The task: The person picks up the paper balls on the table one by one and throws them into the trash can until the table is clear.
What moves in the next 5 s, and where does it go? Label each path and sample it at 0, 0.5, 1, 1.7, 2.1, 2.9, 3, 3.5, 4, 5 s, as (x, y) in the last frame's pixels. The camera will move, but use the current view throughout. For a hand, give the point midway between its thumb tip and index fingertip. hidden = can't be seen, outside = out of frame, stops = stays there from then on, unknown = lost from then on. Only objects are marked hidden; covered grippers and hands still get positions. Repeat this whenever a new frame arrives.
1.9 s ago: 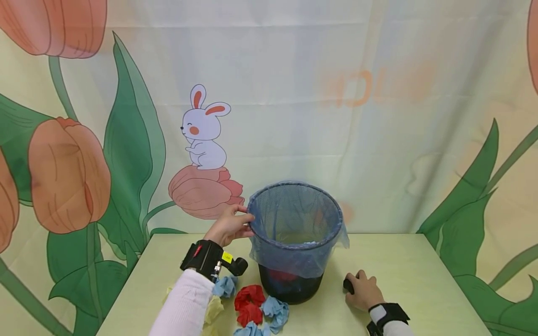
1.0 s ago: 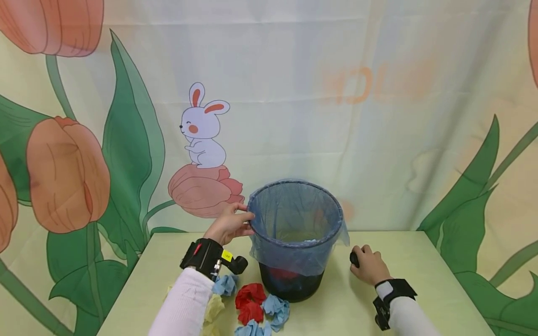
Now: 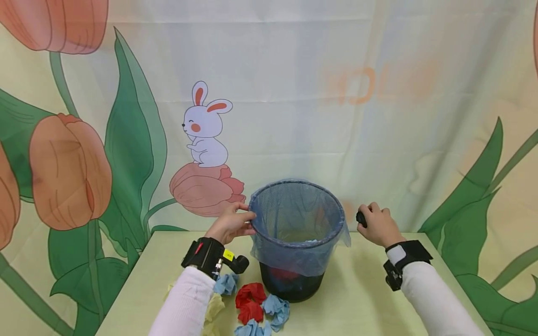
black paper ball: (361, 217) (360, 204) (351, 192) (333, 189) (320, 194) (306, 201) (306, 202) (293, 219) (279, 236) (279, 236)
right hand: (344, 212) (343, 200) (334, 190) (316, 187) (304, 191) (290, 197) (289, 198) (291, 201) (298, 198) (322, 194)

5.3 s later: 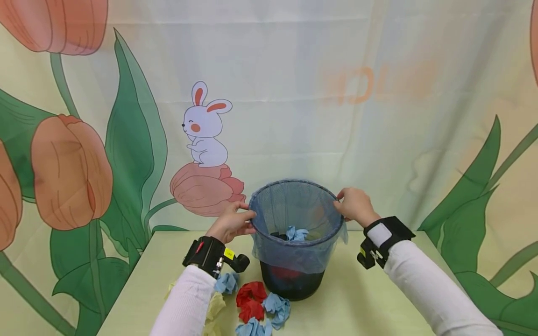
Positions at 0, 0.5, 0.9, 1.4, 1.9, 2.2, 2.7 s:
left hand: (249, 207) (249, 207) (249, 206) (249, 206) (247, 206) (247, 219) (258, 251)

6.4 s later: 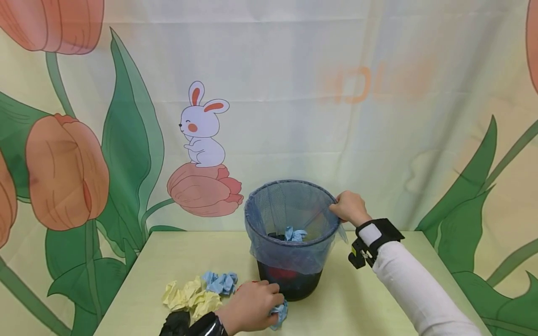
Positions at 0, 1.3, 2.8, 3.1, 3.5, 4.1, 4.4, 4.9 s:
blue paper ball: (276, 309) (268, 231) (299, 206) (298, 205) (298, 209) hidden hidden hidden
left hand: (271, 296) (264, 226) (293, 206) (294, 204) (294, 207) (290, 214) (288, 215) (289, 230)

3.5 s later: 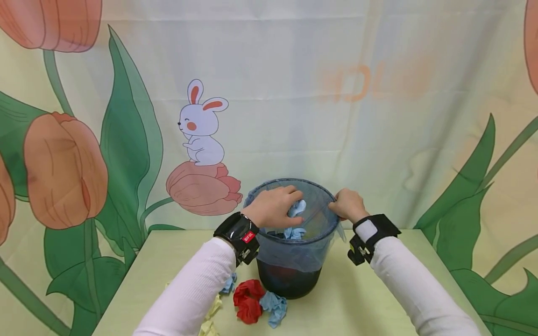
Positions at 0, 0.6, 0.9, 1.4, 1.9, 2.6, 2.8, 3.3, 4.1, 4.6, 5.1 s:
blue paper ball: (273, 308) (273, 308) (273, 308) (273, 308) (273, 308) (273, 308) (273, 308) (273, 308) (280, 316) (278, 321) (279, 322)
left hand: (293, 206) (289, 212) (287, 214) (288, 228) (293, 248) (290, 275) (285, 279) (281, 289) (281, 303) (280, 306) (276, 307)

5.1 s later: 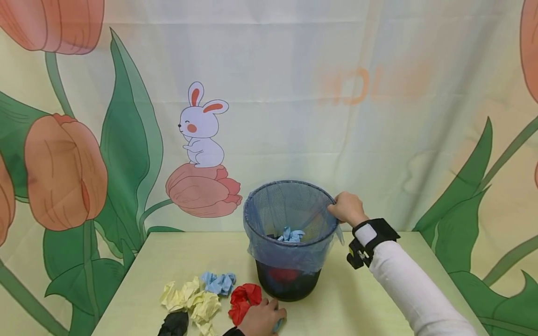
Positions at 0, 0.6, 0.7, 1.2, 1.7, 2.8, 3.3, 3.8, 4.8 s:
blue paper ball: (278, 324) (281, 326) (281, 326) (283, 324) (284, 316) (298, 294) (298, 273) (300, 252) (291, 209)
left hand: (275, 310) (279, 313) (278, 312) (281, 311) (283, 301) (293, 285) (294, 267) (297, 246) (288, 210)

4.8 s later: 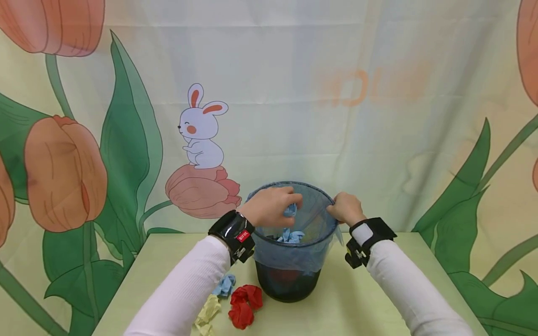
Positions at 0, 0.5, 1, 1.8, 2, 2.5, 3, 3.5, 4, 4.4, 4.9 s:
blue paper ball: (291, 209) (292, 203) (294, 204) (292, 207) (284, 233) hidden hidden hidden hidden hidden hidden
left hand: (287, 210) (289, 204) (290, 204) (290, 204) (289, 204) (286, 208) (283, 215) (273, 226) (260, 236) (255, 254) (250, 283)

